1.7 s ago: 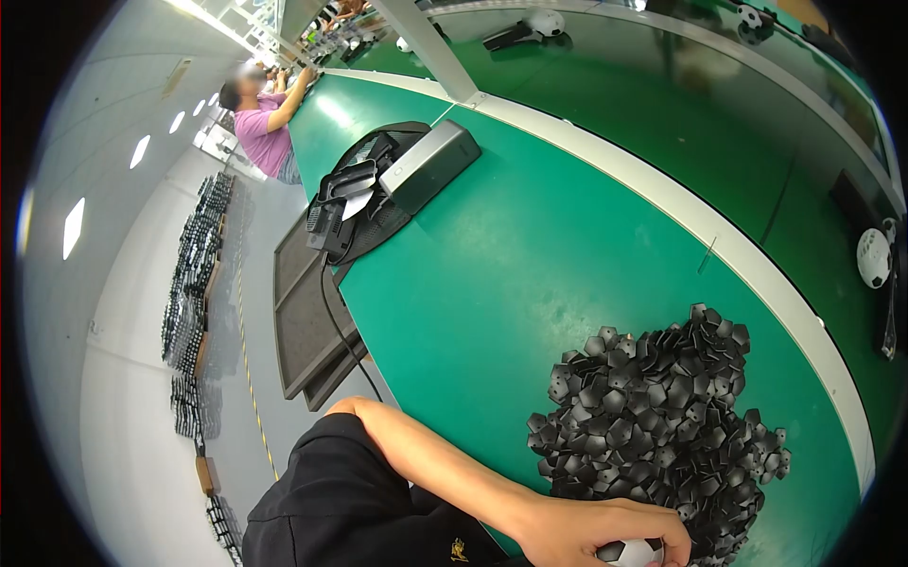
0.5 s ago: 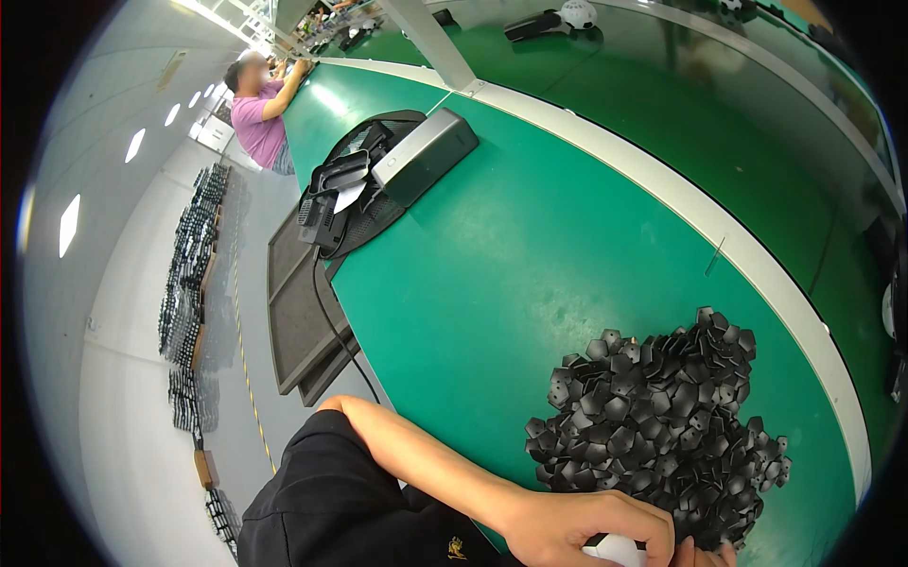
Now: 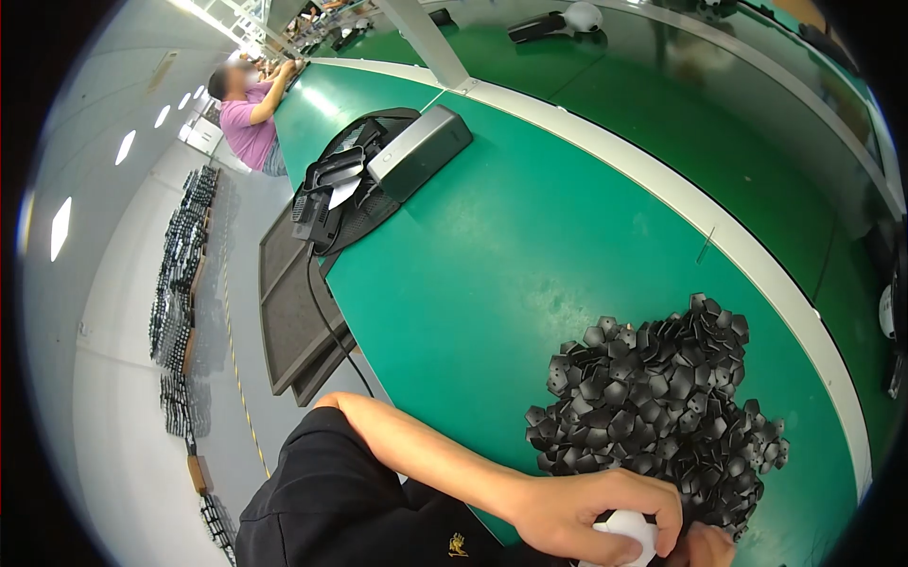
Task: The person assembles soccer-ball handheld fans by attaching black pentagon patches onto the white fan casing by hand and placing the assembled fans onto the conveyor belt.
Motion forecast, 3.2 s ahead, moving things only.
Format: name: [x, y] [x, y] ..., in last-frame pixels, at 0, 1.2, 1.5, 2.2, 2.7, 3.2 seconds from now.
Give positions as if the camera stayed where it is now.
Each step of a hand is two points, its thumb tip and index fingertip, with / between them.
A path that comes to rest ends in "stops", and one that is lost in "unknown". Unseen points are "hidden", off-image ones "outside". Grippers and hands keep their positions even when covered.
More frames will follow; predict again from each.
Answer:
soccer-ball fan with black handle: [621, 541] [542, 502] [593, 503] [609, 507] [622, 510] [537, 490]
left hand: [633, 562]/[664, 549] [609, 551]/[640, 532] [582, 543]/[646, 512] outside/[661, 526] outside/[652, 546] [686, 516]/[694, 518]
right hand: [687, 547]/[700, 530] [648, 561]/[666, 558] outside outside [662, 536]/[673, 529] [676, 555]/[687, 541]

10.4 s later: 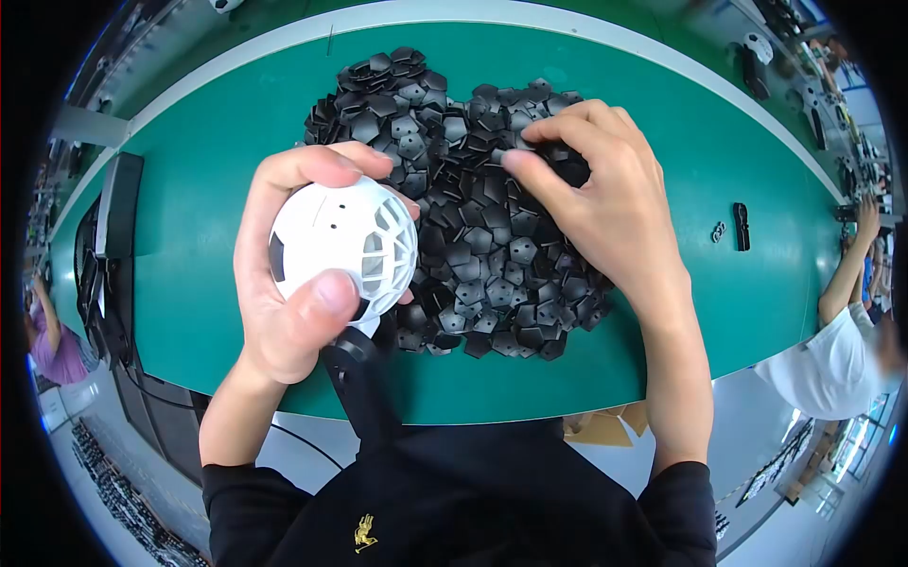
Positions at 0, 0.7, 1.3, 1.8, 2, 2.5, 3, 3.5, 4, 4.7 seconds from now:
soccer-ball fan with black handle: [349, 291] [373, 314] [358, 294] [357, 282] [350, 286] [381, 286] [392, 318] [366, 304] [382, 317] [379, 314]
black pentagon patch: [355, 308] [382, 333] [362, 306] [357, 298] [349, 300] [363, 315] hidden hidden hidden hidden
black pentagon patch: hidden [408, 253] [374, 224] hidden hidden hidden [363, 277] hidden hidden hidden
black pentagon patch: hidden hidden hidden hidden hidden hidden hidden [537, 171] [495, 166] [349, 93]
left hand: [354, 284]/[351, 158] [370, 234]/[418, 183] [354, 198]/[408, 171] [353, 204]/[410, 177] [345, 196]/[405, 170] [364, 233]/[415, 199] [328, 236]/[392, 218] [281, 213]/[371, 201] [309, 213]/[407, 211] [315, 212]/[401, 206]
right hand: [548, 147]/[546, 131] [439, 247]/[402, 215] [432, 229]/[402, 218] [445, 226]/[412, 205] [425, 241]/[389, 214] [426, 285]/[443, 270] [537, 220]/[534, 198] [550, 187]/[535, 155] [494, 193]/[432, 179] [489, 213]/[465, 168]

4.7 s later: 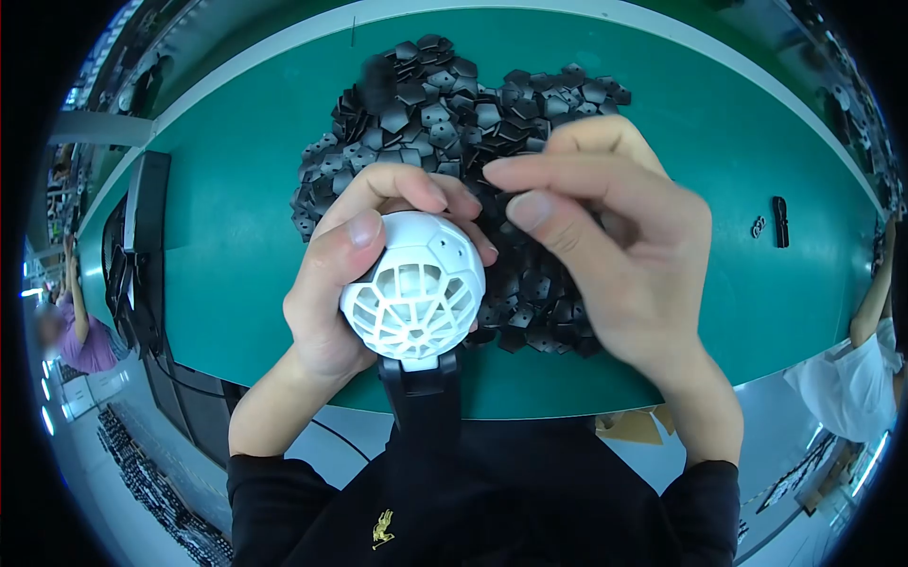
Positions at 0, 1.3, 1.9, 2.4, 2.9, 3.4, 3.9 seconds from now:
soccer-ball fan with black handle: [414, 319] [356, 330] [364, 349] [351, 343] [364, 377] [356, 76] outside
black pentagon patch: hidden [374, 221] [412, 238] [365, 237] hidden hidden hidden
black pentagon patch: hidden hidden [460, 323] [444, 306] hidden hidden hidden
left hand: [344, 213]/[437, 204] [268, 209]/[355, 214] [328, 199]/[387, 229] [268, 239]/[348, 239] [245, 341]/[348, 311] [165, 141]/[178, 100] [288, 186]/[261, 175]
right hand: [531, 213]/[504, 164] [588, 190]/[587, 169] [476, 327]/[479, 296] [439, 302]/[458, 311] [430, 325]/[466, 363] [370, 86]/[391, 67] outside

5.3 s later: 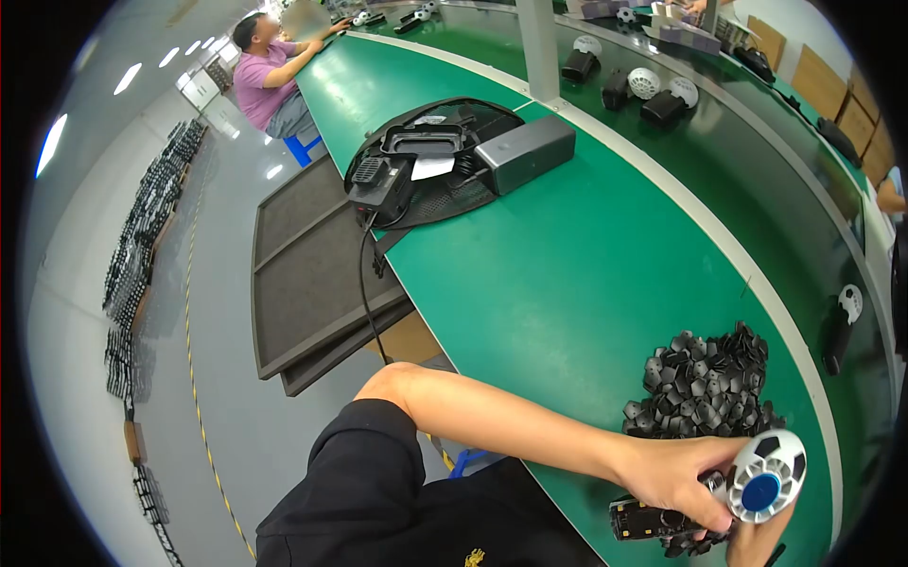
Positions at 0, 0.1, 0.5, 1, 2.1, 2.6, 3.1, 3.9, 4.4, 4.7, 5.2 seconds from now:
soccer-ball fan with black handle: [731, 492] [726, 493] [692, 477] [689, 446] [688, 464] [696, 483] [687, 475] [682, 472] [687, 466] [678, 464] [743, 496]
black pentagon patch: hidden hidden hidden [721, 480] [717, 493] [708, 507] [721, 499] [718, 480] hidden hidden hidden
black pentagon patch: hidden hidden hidden hidden hidden hidden [768, 449] [747, 459] [737, 442] [733, 444] hidden
left hand: [715, 538]/[763, 488] [724, 526]/[764, 475] [745, 477]/[741, 439] [766, 444]/[751, 395] [702, 530]/[764, 438] [691, 521]/[746, 455] [737, 498]/[746, 445] [756, 447]/[747, 441] [758, 425]/[749, 432] [759, 422]/[749, 433] [743, 426]/[741, 414]
right hand: [740, 497]/[795, 448] [732, 487]/[778, 446] [728, 487]/[740, 471] [723, 491]/[736, 483] [711, 499]/[747, 477] [758, 488]/[769, 477] [766, 462]/[775, 453] [743, 480]/[756, 472] [778, 447]/[780, 446] [764, 464]/[770, 455] [739, 476]/[761, 463]

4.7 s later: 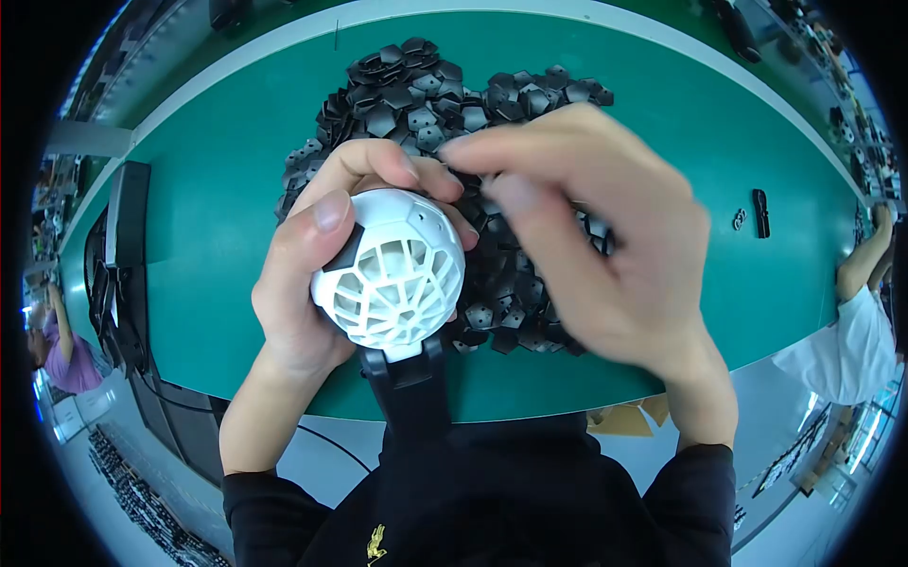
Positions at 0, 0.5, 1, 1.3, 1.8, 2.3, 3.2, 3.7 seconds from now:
soccer-ball fan with black handle: [394, 305] [426, 316] [384, 392] [350, 352] [335, 323] [370, 332] [300, 241] outside
left hand: [314, 181]/[406, 177] [286, 229]/[360, 174] [234, 354]/[276, 243] [233, 308]/[286, 231] [240, 200]/[350, 182] [268, 191]/[380, 190] [119, 214]/[169, 128] [291, 191]/[290, 174]
right hand: [512, 178]/[498, 156] [456, 257]/[450, 206] [435, 293]/[419, 250] [504, 202]/[511, 181] [478, 223]/[464, 196] [427, 300]/[404, 288] [385, 407]/[360, 208] outside

